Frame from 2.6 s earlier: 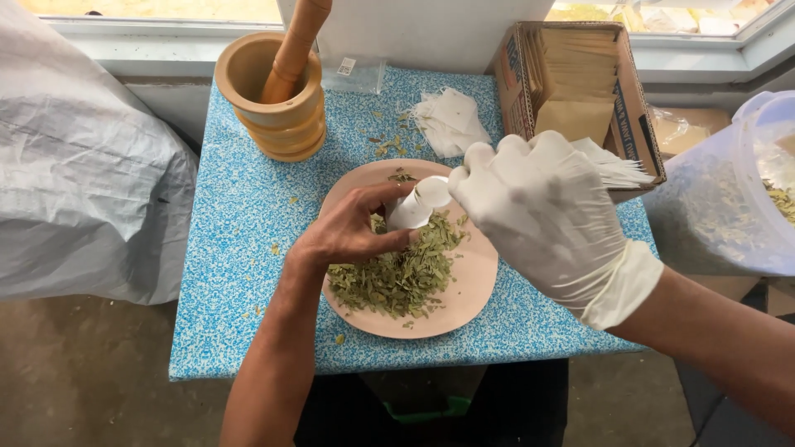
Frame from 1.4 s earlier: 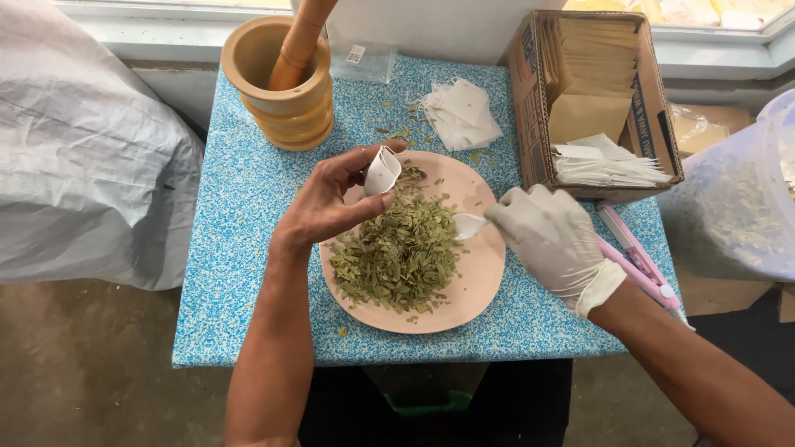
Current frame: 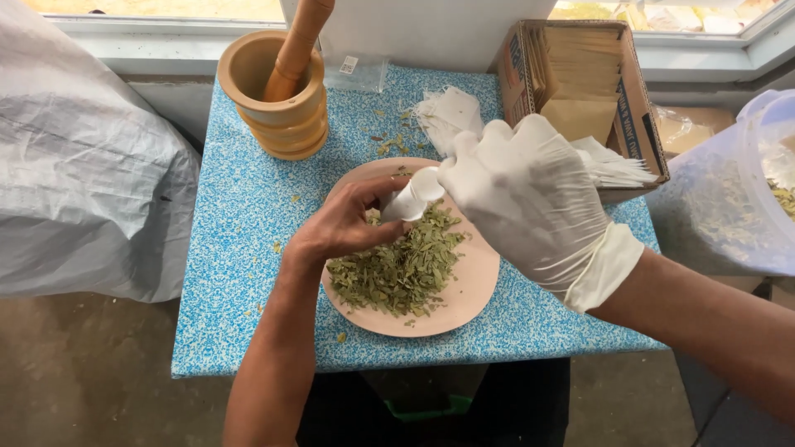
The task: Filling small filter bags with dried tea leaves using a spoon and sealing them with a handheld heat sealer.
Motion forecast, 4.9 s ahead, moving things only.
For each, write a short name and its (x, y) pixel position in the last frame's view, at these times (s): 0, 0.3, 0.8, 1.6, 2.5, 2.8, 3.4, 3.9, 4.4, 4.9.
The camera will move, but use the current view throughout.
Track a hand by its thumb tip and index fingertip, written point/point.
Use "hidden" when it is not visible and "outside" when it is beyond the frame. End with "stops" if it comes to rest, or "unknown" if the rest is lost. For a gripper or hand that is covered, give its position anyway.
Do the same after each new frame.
white filter bag: (402, 206) (383, 179) (384, 175) (405, 204) (397, 187) (389, 176) (391, 174) (389, 175) (385, 175) (375, 169)
white plastic spoon: (435, 181) (499, 209) (471, 280) (493, 223) (479, 212) (459, 283) (453, 279) stops
left hand: (409, 226)/(420, 207) (391, 207)/(402, 156) (392, 203)/(402, 155) (403, 227)/(427, 184) (397, 213)/(414, 165) (394, 203)/(404, 147) (399, 199)/(405, 152) (397, 200)/(404, 153) (392, 203)/(399, 149) (384, 197)/(388, 142)
right hand: (492, 152)/(489, 192) (514, 204)/(523, 196) (489, 271)/(490, 269) (520, 218)/(506, 213) (509, 213)/(508, 200) (479, 277)/(481, 273) (458, 250)/(455, 238) (451, 253)/(458, 243) (450, 217)/(452, 220) (408, 172)/(409, 169)

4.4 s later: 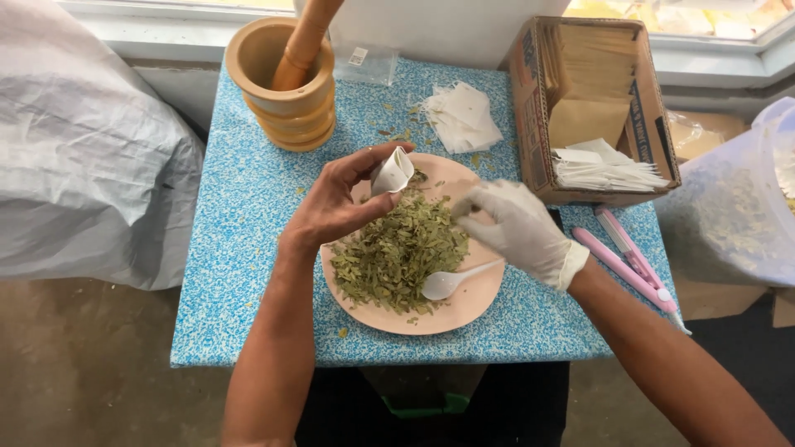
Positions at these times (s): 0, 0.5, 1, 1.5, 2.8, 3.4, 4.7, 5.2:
white filter bag: (391, 173) (381, 166) (380, 165) (381, 162) (397, 179) (410, 198) (387, 169) (394, 177)
white plastic spoon: (453, 279) (453, 279) (453, 279) (461, 253) (476, 221) (460, 174) (467, 251) (485, 237)
left hand: (397, 201)/(406, 146) (389, 195)/(395, 139) (388, 191)/(396, 142) (392, 192)/(397, 145) (405, 209)/(414, 154) (413, 219)/(432, 163) (396, 200)/(412, 150) (410, 213)/(422, 160)
right hand: (454, 218)/(456, 221) (413, 170)/(414, 167) (478, 255)/(482, 244) (488, 245)/(495, 243) (502, 214)/(493, 212) (495, 163)/(485, 162) (487, 245)/(485, 245) (506, 227)/(503, 227)

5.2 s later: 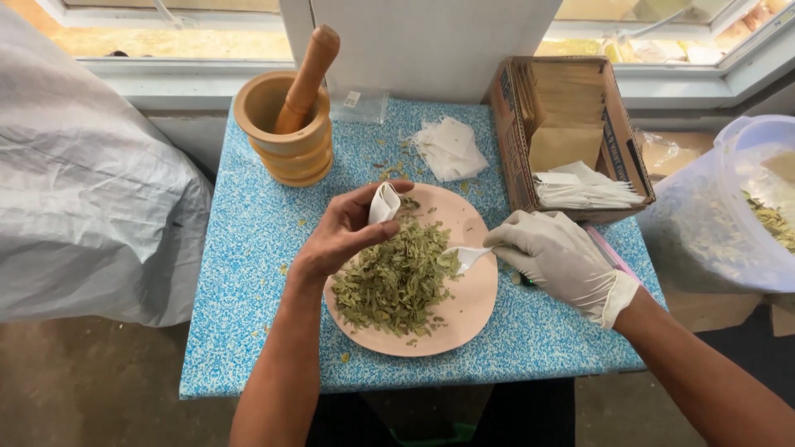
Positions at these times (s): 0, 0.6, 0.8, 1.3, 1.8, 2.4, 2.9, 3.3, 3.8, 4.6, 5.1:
white filter bag: (384, 205) (398, 221) (394, 223) (396, 212) (381, 191) (400, 199) (421, 183) (415, 186) (417, 194) stops
white plastic spoon: (472, 256) (462, 206) (441, 202) (446, 179) (451, 296) stops
left hand: (400, 236)/(409, 188) (414, 244)/(430, 204) (412, 244)/(430, 199) (409, 236)/(412, 186) (400, 216)/(391, 168) (419, 219)/(402, 171) (405, 197)/(410, 177) (398, 191)/(401, 184) (405, 196)/(406, 186) (416, 204)/(407, 199) (423, 216)/(415, 205)
right hand: (493, 246)/(490, 246) (494, 201)/(482, 191) (468, 194)/(459, 187) (474, 158)/(478, 153) (472, 295)/(469, 286) (399, 223)/(416, 208) (426, 175)/(432, 172) (425, 176)/(428, 179) (425, 189)/(424, 184) (434, 189)/(429, 164) (417, 207)/(420, 201)

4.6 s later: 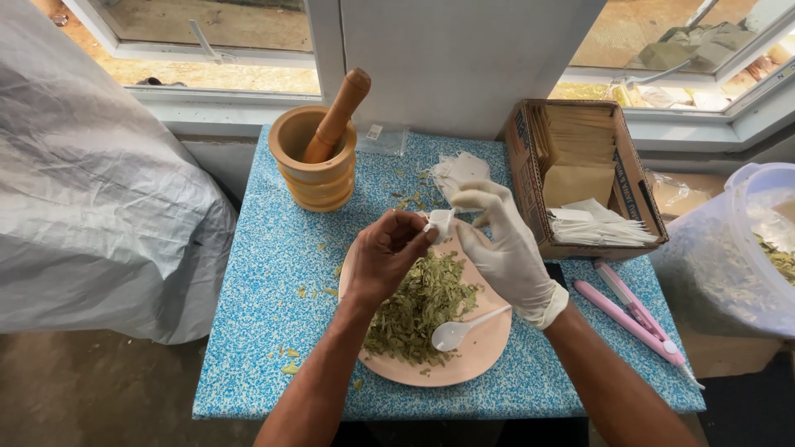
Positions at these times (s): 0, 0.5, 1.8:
left hand: (438, 234)/(428, 230) (443, 246)/(436, 235) (422, 227)/(424, 225)
right hand: (456, 222)/(453, 198) (440, 238)/(443, 232) (450, 244)/(453, 217)

